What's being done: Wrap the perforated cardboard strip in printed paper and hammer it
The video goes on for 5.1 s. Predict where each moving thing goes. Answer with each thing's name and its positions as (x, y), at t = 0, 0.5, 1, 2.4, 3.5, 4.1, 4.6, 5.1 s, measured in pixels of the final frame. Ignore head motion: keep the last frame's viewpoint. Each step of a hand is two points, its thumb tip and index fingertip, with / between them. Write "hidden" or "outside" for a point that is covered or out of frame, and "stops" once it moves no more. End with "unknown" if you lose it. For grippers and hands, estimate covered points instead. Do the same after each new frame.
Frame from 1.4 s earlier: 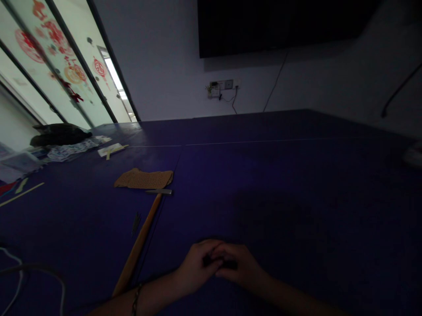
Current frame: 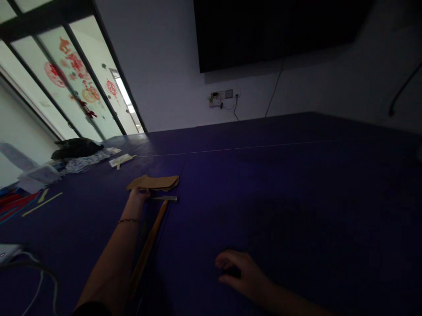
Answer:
perforated cardboard strip with red printed tape: (152, 183) (179, 192) (220, 205) (233, 211) (231, 214) (216, 209) (217, 207) (222, 210)
plain brown cardboard pieces: hidden hidden (244, 218) (249, 232) (249, 231) (255, 219) (299, 180) (298, 172)
right hand: (221, 282)/(216, 268) (222, 282)/(216, 268) (259, 210)/(249, 210) (252, 213)/(247, 210) (256, 211)/(251, 210) (259, 206)/(257, 206) (297, 174)/(308, 168) (299, 169)/(310, 170)

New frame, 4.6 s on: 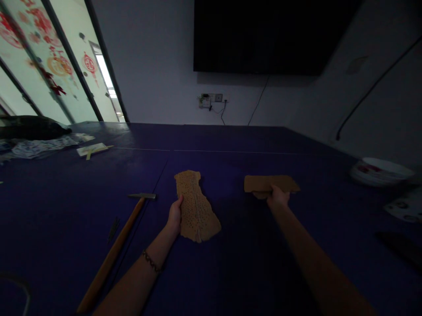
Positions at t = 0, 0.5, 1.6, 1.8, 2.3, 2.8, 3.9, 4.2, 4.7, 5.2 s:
perforated cardboard strip with red printed tape: (196, 207) (201, 209) (200, 210) (200, 210) (206, 223) (236, 200) (213, 235) stops
plain brown cardboard pieces: (269, 185) (269, 178) (275, 178) stops
wooden-handled hammer: (123, 238) (123, 238) (123, 238) (123, 238) (123, 238) (123, 238) (122, 237) (122, 238) (132, 232) (243, 251)
left hand: (184, 196)/(194, 198) (191, 196)/(195, 202) (193, 197)/(197, 202) (193, 196)/(199, 202) (201, 204)/(202, 214) (177, 202)/(180, 209) (121, 254)/(112, 265) (122, 254)/(113, 265) (128, 256)/(122, 263) outside
right hand: (268, 180)/(277, 176) (270, 176)/(279, 177) (253, 182)/(256, 178) (248, 179)/(254, 173) (213, 223)/(213, 212) (232, 211)/(231, 207) (205, 249)/(206, 234) (206, 251)/(206, 236) (208, 247)/(205, 231) (232, 247)/(230, 242)

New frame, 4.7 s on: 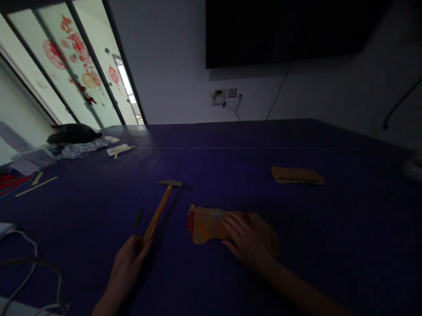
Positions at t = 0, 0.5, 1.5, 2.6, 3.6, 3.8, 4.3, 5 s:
perforated cardboard strip with red printed tape: (228, 226) (228, 226) (228, 226) (228, 226) (228, 226) (228, 226) (228, 226) (220, 224)
wooden-handled hammer: (154, 220) (261, 244) (307, 241) (309, 252) (311, 251) (309, 249) (308, 253) (308, 253)
small metal nail: hidden (146, 218) (147, 217) (199, 215) (198, 221) (200, 224) (227, 247) (242, 229)
left hand: (152, 241)/(147, 247) outside/(247, 307) (147, 221)/(145, 223) (197, 216)/(194, 218) (202, 227)/(202, 227) (203, 229)/(203, 229) (226, 252)/(229, 253) (223, 231)/(217, 224)
right hand: (224, 240)/(220, 225) (249, 240)/(246, 236) (294, 228)/(298, 222) (293, 229)/(297, 225) (293, 231)/(296, 227) (293, 231)/(296, 226) (242, 259)/(234, 242) (242, 227)/(242, 235)

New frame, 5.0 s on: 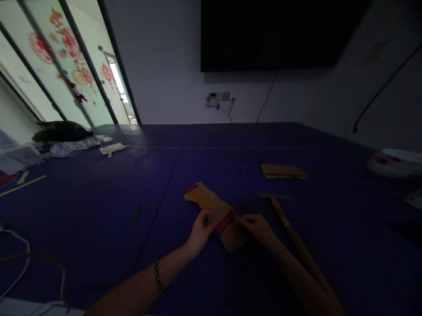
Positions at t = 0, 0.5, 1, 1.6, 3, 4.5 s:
left hand: (219, 222)/(213, 216) (214, 217)/(205, 198) (215, 217)/(215, 208) (216, 218)/(215, 209) (217, 220)/(213, 212) (216, 220)/(212, 214)
right hand: (236, 218)/(236, 226) (236, 217)/(230, 216) (238, 215)/(232, 213) (239, 216)/(232, 213) (231, 219)/(224, 217) (238, 212)/(233, 212)

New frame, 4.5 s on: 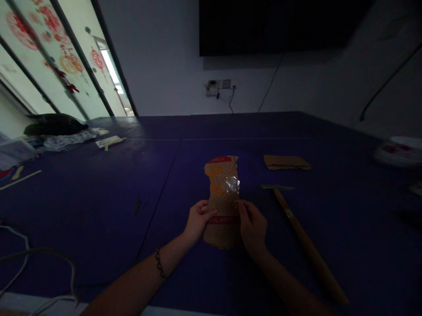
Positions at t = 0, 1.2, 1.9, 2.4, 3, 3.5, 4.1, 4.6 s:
perforated cardboard strip with red printed tape: (223, 201) (227, 198) (225, 194) (225, 194) (227, 201) (222, 198) (219, 192) (219, 180)
wooden-handled hammer: (297, 226) (297, 226) (297, 226) (297, 226) (297, 226) (297, 226) (296, 225) (273, 185)
left hand: (218, 212)/(214, 206) (220, 215)/(217, 202) (218, 215)/(216, 201) (218, 214)/(216, 201) (222, 217)/(216, 195) (215, 211)/(218, 207) (211, 204)/(212, 199) (213, 190)/(213, 187)
right hand: (241, 204)/(235, 204) (239, 204)/(233, 204) (218, 223)/(207, 216) (219, 220)/(211, 212) (219, 215)/(213, 211) (220, 211)/(216, 199) (299, 238)/(304, 240) (264, 216)/(266, 214)

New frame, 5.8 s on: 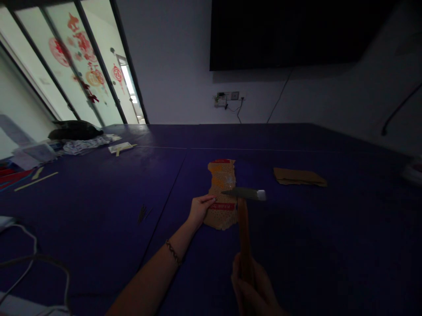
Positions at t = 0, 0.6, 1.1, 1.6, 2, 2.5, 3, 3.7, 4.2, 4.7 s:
perforated cardboard strip with red printed tape: (222, 194) (222, 192) (222, 192) (222, 192) (221, 196) (221, 197) (221, 198) (223, 203) (223, 202) (224, 197)
wooden-handled hammer: (245, 239) (233, 237) (232, 238) (234, 236) (236, 234) (253, 230) (244, 228) (245, 230) (245, 229) (240, 232)
right hand: (239, 281)/(234, 262) (234, 273)/(231, 254) (233, 273)/(227, 255) unknown

